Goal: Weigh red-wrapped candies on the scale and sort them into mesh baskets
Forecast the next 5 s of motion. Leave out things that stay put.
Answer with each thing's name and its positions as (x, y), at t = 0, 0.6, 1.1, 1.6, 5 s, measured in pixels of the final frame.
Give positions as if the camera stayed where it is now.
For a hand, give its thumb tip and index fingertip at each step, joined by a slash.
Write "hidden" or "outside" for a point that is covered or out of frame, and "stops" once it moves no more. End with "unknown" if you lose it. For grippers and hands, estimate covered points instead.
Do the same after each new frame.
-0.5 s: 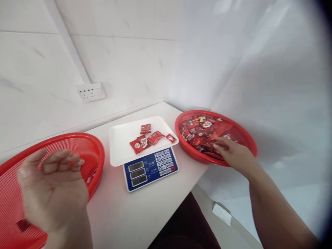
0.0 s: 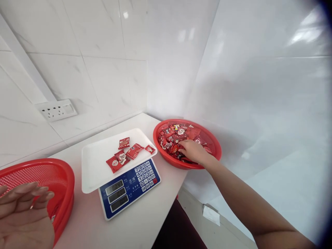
orange-red candy with yellow lettering: hidden (150, 142) (139, 159) stops
right hand: (180, 149)/(178, 146) (157, 143)/(155, 143) (155, 188)/(159, 197) (154, 200)/(161, 208) (155, 203)/(160, 210)

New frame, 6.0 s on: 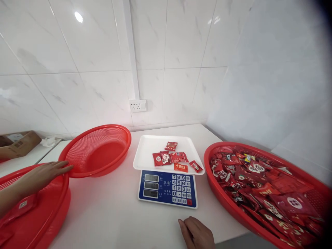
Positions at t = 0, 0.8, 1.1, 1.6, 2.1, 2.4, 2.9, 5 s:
orange-red candy with yellow lettering: (181, 167) (181, 167) (181, 167) (181, 167) (181, 167) (181, 167) (178, 165) (119, 149)
small red candy with white label: (196, 167) (196, 167) (196, 167) (192, 163) (178, 156) (150, 163) (139, 161) hidden
red candy packet with round logo: (158, 159) (158, 159) (158, 159) (158, 159) (158, 159) (158, 159) (158, 159) (150, 159)
red candy packet with white lettering: (165, 158) (165, 158) (165, 158) (165, 158) (165, 158) (165, 158) (165, 158) (155, 153)
left hand: (52, 171)/(72, 168) (112, 163)/(113, 155) unknown
right hand: (181, 222)/(184, 235) (181, 220)/(184, 234) (182, 217)/(186, 231) (192, 164)/(189, 161) (175, 158)/(171, 148) (149, 168)/(144, 154) (178, 165)/(177, 164) (156, 160)/(150, 159)

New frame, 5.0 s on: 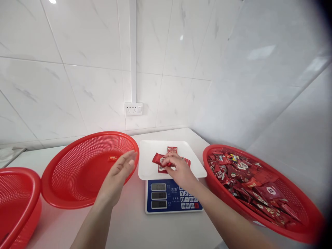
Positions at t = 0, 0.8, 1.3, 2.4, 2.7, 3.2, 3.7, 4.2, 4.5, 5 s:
red candy packet with round logo: (162, 168) (137, 175) (116, 180) hidden hidden hidden hidden hidden hidden hidden
red rectangular candy packet: (183, 162) hidden hidden (108, 170) stops
square red patterned candy: (172, 149) (172, 151) (157, 143) hidden hidden hidden hidden hidden hidden hidden
left hand: (134, 160)/(134, 151) (133, 163)/(131, 152) (152, 184)/(153, 184) (166, 186)/(164, 176) (176, 183)/(171, 175) (173, 184)/(170, 177) (174, 186)/(172, 180) (180, 190)/(175, 182) (179, 187)/(175, 181) (180, 188)/(178, 181)
right hand: (167, 167)/(162, 167) (172, 160)/(169, 152) (159, 144)/(156, 143) (249, 193)/(236, 176) (230, 193)/(225, 168) (239, 178)/(235, 171) (238, 189)/(226, 168) (227, 182)/(217, 166) (236, 166)/(231, 157) (239, 158)/(240, 154)

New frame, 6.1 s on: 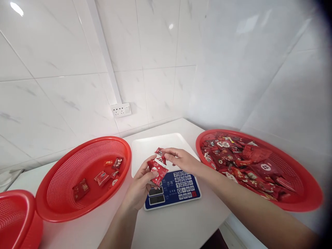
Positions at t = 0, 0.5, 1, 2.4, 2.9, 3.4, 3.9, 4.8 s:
red and white candy packet: (157, 172) (150, 164) (157, 168) (163, 159) stops
large plain red candy packet: hidden hidden hidden hidden (252, 151) (178, 157) stops
left hand: (158, 170)/(154, 154) (153, 165)/(150, 155) (151, 164)/(155, 156) (150, 162)/(138, 147) (153, 163)/(143, 149) (149, 164)/(141, 150) (123, 159)/(120, 151) (135, 159)/(130, 151)
right hand: (165, 155)/(160, 154) (172, 151)/(169, 147) (168, 165)/(164, 165) (223, 153)/(217, 143) (250, 149)/(248, 143) (192, 150)/(190, 138) (204, 195)/(202, 191) (200, 197)/(198, 193)

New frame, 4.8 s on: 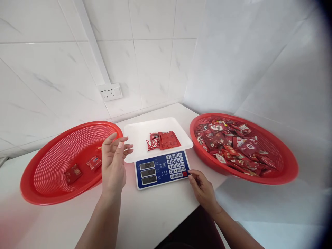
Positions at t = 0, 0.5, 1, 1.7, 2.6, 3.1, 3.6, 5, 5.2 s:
red mesh basket: (72, 163) (72, 163) (72, 163) (72, 163) (68, 160) (64, 160) (61, 157) (54, 159) (54, 159)
red and white candy packet: (153, 144) (153, 144) (153, 144) (153, 144) (153, 144) (153, 144) (153, 144) (143, 142) (142, 143)
large plain red candy packet: (169, 140) (169, 140) (176, 139) (167, 142) (163, 142) (163, 142) (163, 142) (156, 144) (156, 145)
left hand: (122, 142)/(117, 134) (160, 158)/(162, 150) (179, 147)/(174, 132) (168, 141)/(165, 132) (82, 184)/(81, 171) (78, 183)/(81, 176) (81, 174)/(80, 167) (121, 184)/(124, 177) (123, 187)/(126, 180)
right hand: (190, 176)/(188, 173) (191, 176)/(188, 173) (194, 178)/(190, 176) (195, 179)/(189, 177) (193, 179)/(188, 177) (191, 179)/(186, 178) (191, 180)/(187, 178) (145, 138)/(145, 133) (145, 141)/(142, 136)

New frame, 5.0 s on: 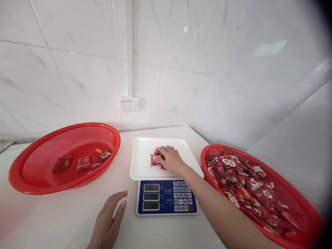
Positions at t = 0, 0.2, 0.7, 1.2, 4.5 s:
red and white candy packet: (155, 160) (155, 162) (157, 162) (158, 163) (161, 162)
large plain red candy packet: (164, 165) (165, 165) (168, 164) (168, 163) (176, 162)
left hand: (123, 203)/(126, 194) (125, 208)/(128, 199) (125, 204)/(128, 197) (125, 201)/(127, 196) (49, 190)/(49, 177)
right hand: (155, 156)/(155, 149) (155, 159)/(152, 152) (160, 159)/(159, 145) (161, 160)/(162, 147) (211, 211)/(201, 210)

